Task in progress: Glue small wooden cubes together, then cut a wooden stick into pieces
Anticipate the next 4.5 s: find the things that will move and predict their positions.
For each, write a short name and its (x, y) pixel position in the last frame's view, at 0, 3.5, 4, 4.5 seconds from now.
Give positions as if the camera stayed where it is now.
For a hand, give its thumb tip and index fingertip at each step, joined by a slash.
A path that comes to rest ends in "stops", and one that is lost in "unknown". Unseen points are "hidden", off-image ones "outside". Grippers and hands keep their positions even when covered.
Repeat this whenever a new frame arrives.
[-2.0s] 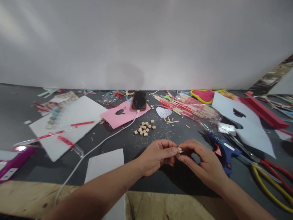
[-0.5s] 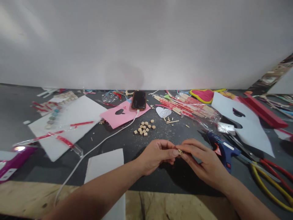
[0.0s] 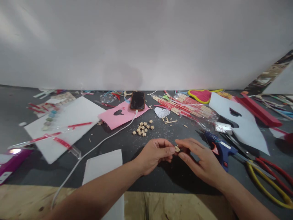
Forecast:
blue hot glue gun: (222, 149) (224, 185) (227, 178) (229, 172)
right hand: (182, 153)/(175, 143) (212, 198)/(207, 187) unknown

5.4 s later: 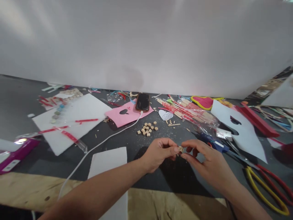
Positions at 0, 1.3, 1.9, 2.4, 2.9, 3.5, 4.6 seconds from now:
small glued wooden cluster: (180, 150) (183, 155) (184, 155) (182, 153) (181, 152) (181, 152) (184, 156)
left hand: (181, 149)/(178, 150) (183, 154)/(180, 155) (183, 155)/(180, 155) (182, 150)/(181, 154) (184, 154)/(182, 153) (186, 155)/(182, 154) (185, 157)/(182, 158)
right hand: (184, 153)/(182, 146) (185, 157)/(182, 154) (185, 158)/(182, 154) (185, 157)/(182, 149) (186, 156)/(182, 150) (185, 154)/(183, 153) (185, 157)/(181, 154)

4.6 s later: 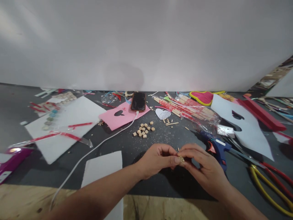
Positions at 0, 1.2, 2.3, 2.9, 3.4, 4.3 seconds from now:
small glued wooden cluster: (181, 159) (181, 159) (179, 154) (181, 156) (180, 156) (180, 154)
left hand: (182, 160)/(179, 161) (181, 159)/(179, 160) (179, 153)/(176, 154) (179, 155)/(180, 158) (181, 158)/(177, 158) (179, 154)/(179, 155)
right hand: (183, 160)/(178, 157) (182, 160)/(177, 154) (181, 157)/(179, 149) (184, 158)/(177, 153) (184, 158)/(178, 154) (184, 156)/(177, 151)

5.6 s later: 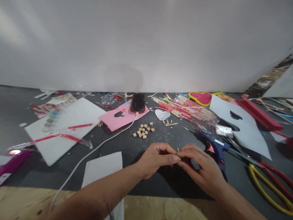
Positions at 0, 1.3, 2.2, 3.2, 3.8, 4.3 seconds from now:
left hand: (179, 158)/(178, 158) (178, 155)/(177, 160) (177, 151)/(177, 159) (178, 155)/(177, 159) (179, 159)/(178, 158) (179, 155)/(177, 159)

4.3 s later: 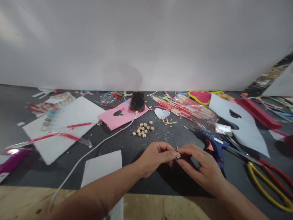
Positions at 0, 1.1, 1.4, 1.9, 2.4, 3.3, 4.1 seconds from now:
small glued wooden cluster: (178, 155) (183, 150) (193, 140) (190, 139) (188, 140) (175, 150) (176, 149)
left hand: (178, 153)/(177, 157) (177, 150)/(176, 155) (165, 137)/(165, 136) (164, 147)/(172, 144) (168, 147)/(175, 145) (176, 150)/(173, 139) (177, 148)/(173, 139)
right hand: (180, 159)/(176, 154) (186, 154)/(182, 149) (192, 144)/(191, 137) (190, 142)/(188, 136) (187, 142)/(186, 138) (178, 153)/(172, 147) (178, 153)/(175, 150)

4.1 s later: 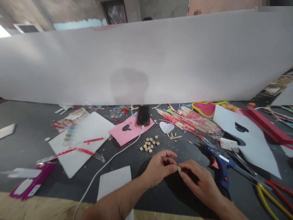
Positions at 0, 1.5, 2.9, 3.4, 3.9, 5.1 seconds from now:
small glued wooden cluster: (179, 168) (184, 158) (175, 156) (165, 146) (153, 146) hidden
left hand: (179, 168)/(176, 157) (172, 166)/(179, 159) (163, 157)/(169, 152) (186, 192)/(191, 189) (186, 191)/(191, 185) (151, 140)/(150, 134)
right hand: (182, 172)/(178, 169) (185, 162)/(183, 156) (177, 159)/(175, 152) (167, 148)/(165, 145) (156, 149)/(152, 146) (169, 156)/(167, 153)

